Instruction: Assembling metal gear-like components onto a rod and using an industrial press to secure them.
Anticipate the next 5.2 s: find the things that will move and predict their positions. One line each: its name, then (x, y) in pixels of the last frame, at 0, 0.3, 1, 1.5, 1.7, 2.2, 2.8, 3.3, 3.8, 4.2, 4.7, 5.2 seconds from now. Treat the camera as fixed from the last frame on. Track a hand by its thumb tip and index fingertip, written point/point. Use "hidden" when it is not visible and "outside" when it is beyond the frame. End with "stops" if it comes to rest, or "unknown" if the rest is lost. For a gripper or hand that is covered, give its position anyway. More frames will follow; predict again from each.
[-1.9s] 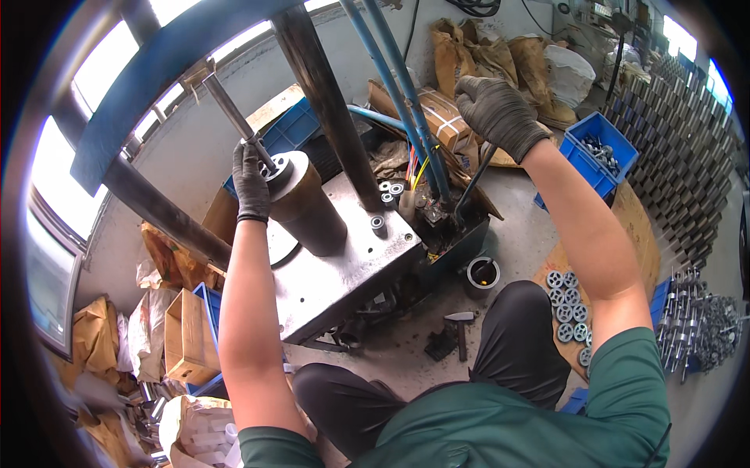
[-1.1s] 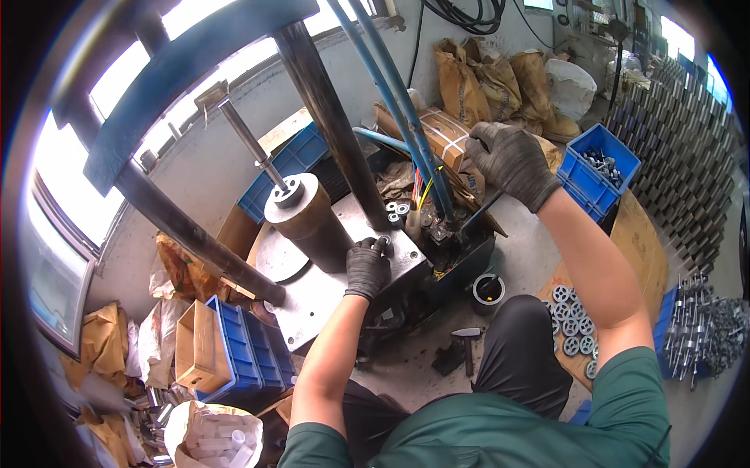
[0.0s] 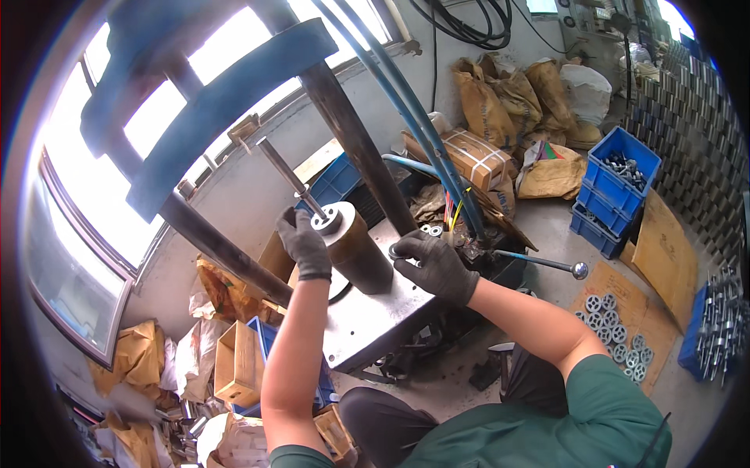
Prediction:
blue press lever with ball knob: (539, 261) (539, 261) (539, 261) (528, 257) (510, 236) (500, 221) (510, 251) (525, 268) (525, 269) (523, 269) (500, 230) (519, 266)
steel shaft with fitted gear wheel: (314, 206) (317, 207) (287, 194) (301, 187) (304, 186) (311, 174) stops
steel sleeve tube: (279, 164) (280, 162) (226, 178) (245, 158) (245, 157) (266, 128) (276, 118) stops
small ball bearing: (395, 250) (363, 223) (342, 214) stops
left hand: (308, 212)/(306, 207) (299, 181)/(312, 190) (258, 185)/(281, 186) (273, 171)/(292, 177) (276, 170)/(292, 177) (288, 149)/(305, 161) (294, 142)/(310, 154) stops
right hand: (399, 265)/(396, 254) (368, 233)/(368, 224) (394, 262)/(389, 254) (551, 270)/(554, 260) (508, 200)/(517, 188) (485, 157)/(481, 143) (540, 247)/(537, 240) (564, 309)/(556, 301) (562, 312)/(554, 300) (562, 307)/(553, 296) (501, 165)/(500, 160) (551, 301)/(550, 292)

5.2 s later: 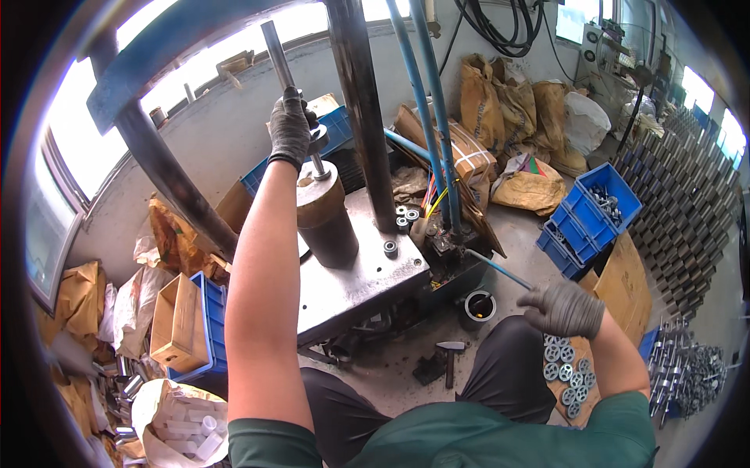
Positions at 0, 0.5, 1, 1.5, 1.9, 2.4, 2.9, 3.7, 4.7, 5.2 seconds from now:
blue press lever with ball knob: (502, 270) (505, 277) (504, 277) (503, 276) (502, 277) (499, 273) (502, 249) (492, 232) (538, 271) (538, 271)
steel shaft with fitted gear wheel: (305, 126) (306, 127) (305, 128) (306, 127) (306, 128) (307, 129) (307, 128) (344, 294) (417, 356) (530, 363)
steel sleeve tube: (278, 55) (277, 53) (278, 54) (278, 54) (281, 58) (284, 64) (286, 66) (287, 260) (331, 280) (331, 280)
small ball bearing: (321, 175) (321, 175) (321, 175) (321, 175) (321, 175) (321, 175) (321, 175) (414, 323) hidden hidden
left hand: (292, 86)/(304, 103) (292, 84)/(304, 102) (292, 85)/(304, 102) (291, 87)/(306, 104) (291, 87)/(308, 102) (297, 86)/(308, 101) (296, 87)/(308, 100) (298, 277)/(331, 278) (399, 329)/(413, 338) (410, 338)/(411, 330)
right hand: (528, 312)/(527, 303) (531, 325)/(527, 316) (536, 328)/(528, 317) (535, 326)/(527, 316) (535, 329)/(528, 319) (536, 319)/(529, 309) (537, 217)/(537, 208) (510, 166)/(514, 166) (428, 334)/(415, 340) (547, 375)/(539, 373)

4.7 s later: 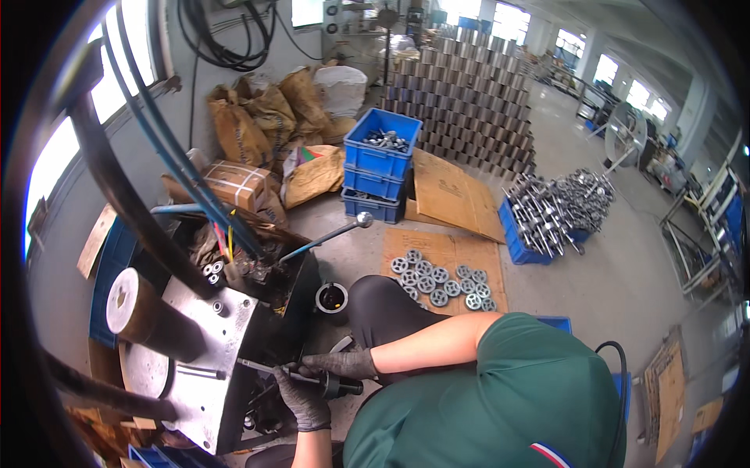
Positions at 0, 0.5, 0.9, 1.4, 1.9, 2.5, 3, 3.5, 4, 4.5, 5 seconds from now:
steel shaft with fitted gear wheel: (307, 377) (395, 308) (533, 319) (536, 368) (538, 357) (554, 339) (530, 351) (528, 346) hidden hidden hidden
small ball bearing: hidden hidden hidden hidden hidden (582, 347) (563, 350) (546, 351) hidden hidden hidden
left hand: (274, 368)/(291, 366) (296, 368)/(291, 361) (301, 379)/(304, 376) (308, 395)/(310, 394) (306, 403)/(302, 400) (305, 409)/(304, 409) (302, 410)/(299, 410) (305, 411)/(303, 411) (308, 384)/(306, 379) outside outside
right hand: (302, 353)/(297, 366) (420, 305)/(413, 309) (532, 311)/(527, 319) (533, 359)/(531, 363) (550, 359)/(553, 359) (562, 338)/(562, 336) (544, 349)/(542, 345) (519, 344)/(519, 344) (515, 293)/(514, 293) (332, 262)/(330, 261) (316, 282)/(317, 282)

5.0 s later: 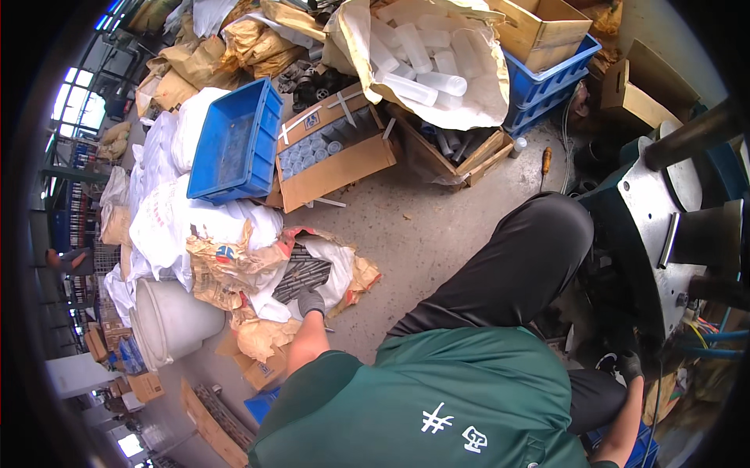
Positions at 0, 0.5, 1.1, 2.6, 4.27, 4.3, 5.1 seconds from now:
steel shaft: hidden hidden hidden (666, 279) (562, 439) (555, 439) (529, 425)
left hand: (312, 288)/(310, 287) (321, 280)/(318, 274) (345, 252)/(336, 252) (652, 294)/(647, 296) (599, 304)/(604, 303) (597, 303)/(602, 303) (560, 286)/(565, 283)
right hand: (618, 356)/(616, 355) (619, 381)/(618, 385) (614, 368)/(613, 372) (674, 300)/(682, 299) (577, 432)/(571, 431) (569, 436)/(563, 434) (537, 418)/(538, 419)

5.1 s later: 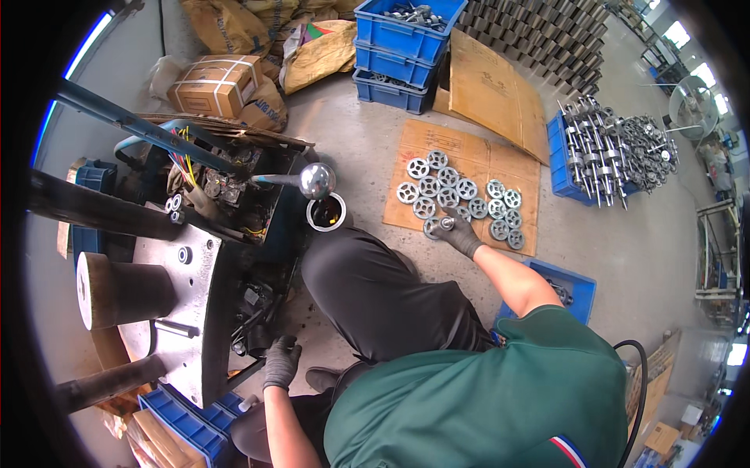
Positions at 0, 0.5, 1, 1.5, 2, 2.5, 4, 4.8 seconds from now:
blue press lever with ball knob: (287, 180) (287, 180) (287, 180) (287, 180) (287, 180) (264, 185) stops
steel sleeve tube: (175, 328) (175, 328) (175, 328) (175, 328) (175, 328) (175, 328) (58, 346) hidden
steel shaft: (448, 223) (425, 228) (397, 218) (373, 183) (231, 337) (245, 325) (108, 353) (48, 269)
small ball bearing: hidden hidden (382, 215) (358, 182) (216, 339) (225, 325) (89, 357) hidden
metal gear wheel with holes: (434, 228) (434, 228) (423, 208) (363, 270) (239, 400) (269, 400) (128, 376) (81, 282)
left hand: (298, 348)/(293, 340) (300, 356)/(295, 349) (302, 355)/(297, 348) (301, 331)/(294, 321) (269, 324)/(264, 312) (284, 322)/(283, 323) (133, 338)/(126, 339) (75, 261)/(73, 267)
right hand: (434, 225)/(436, 215) (427, 227)/(429, 215) (426, 226)/(425, 221) (394, 196)/(393, 190) (272, 311)/(269, 289) (290, 194)/(289, 179) (296, 201)/(297, 188) (291, 228)/(296, 207)

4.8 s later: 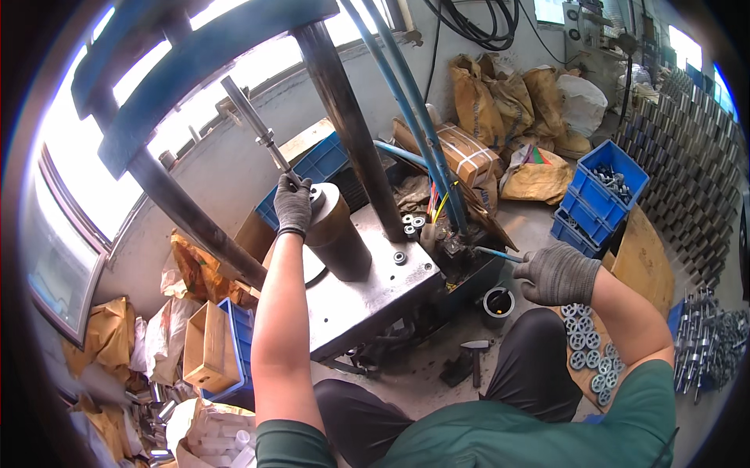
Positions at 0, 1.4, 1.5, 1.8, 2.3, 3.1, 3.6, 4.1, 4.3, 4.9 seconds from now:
blue press lever with ball knob: (504, 255) (512, 270) (512, 271) (511, 269) (514, 279) (493, 230) (512, 277) (515, 276) (514, 274) (491, 216)
steel sleeve tube: (244, 106) (247, 101) (247, 102) (248, 105) (249, 107) (252, 110) (251, 108) (257, 116) stops
steel shaft: (278, 157) (285, 162) (286, 163) (286, 165) stops
small ball bearing: (266, 138) (269, 132) (270, 133) (269, 137) (270, 139) (274, 142) (272, 142) (275, 147) stops
left hand: (309, 179)/(301, 180) (264, 136)/(271, 127) (264, 136)/(270, 127) (264, 139)/(272, 131) (267, 142)/(272, 137) (271, 141)/(275, 138) (268, 142)/(277, 138) (269, 162)/(277, 155) (289, 175)/(292, 170) (296, 171)/(304, 174)
right hand: (527, 288)/(529, 280) (539, 313)/(541, 307) (540, 318)/(540, 312) (542, 315)/(536, 305) (542, 334)/(546, 328) (496, 185)/(496, 176) (543, 332)/(544, 324) (549, 330)/(543, 322) (544, 327)/(543, 321) (470, 148)/(487, 111)

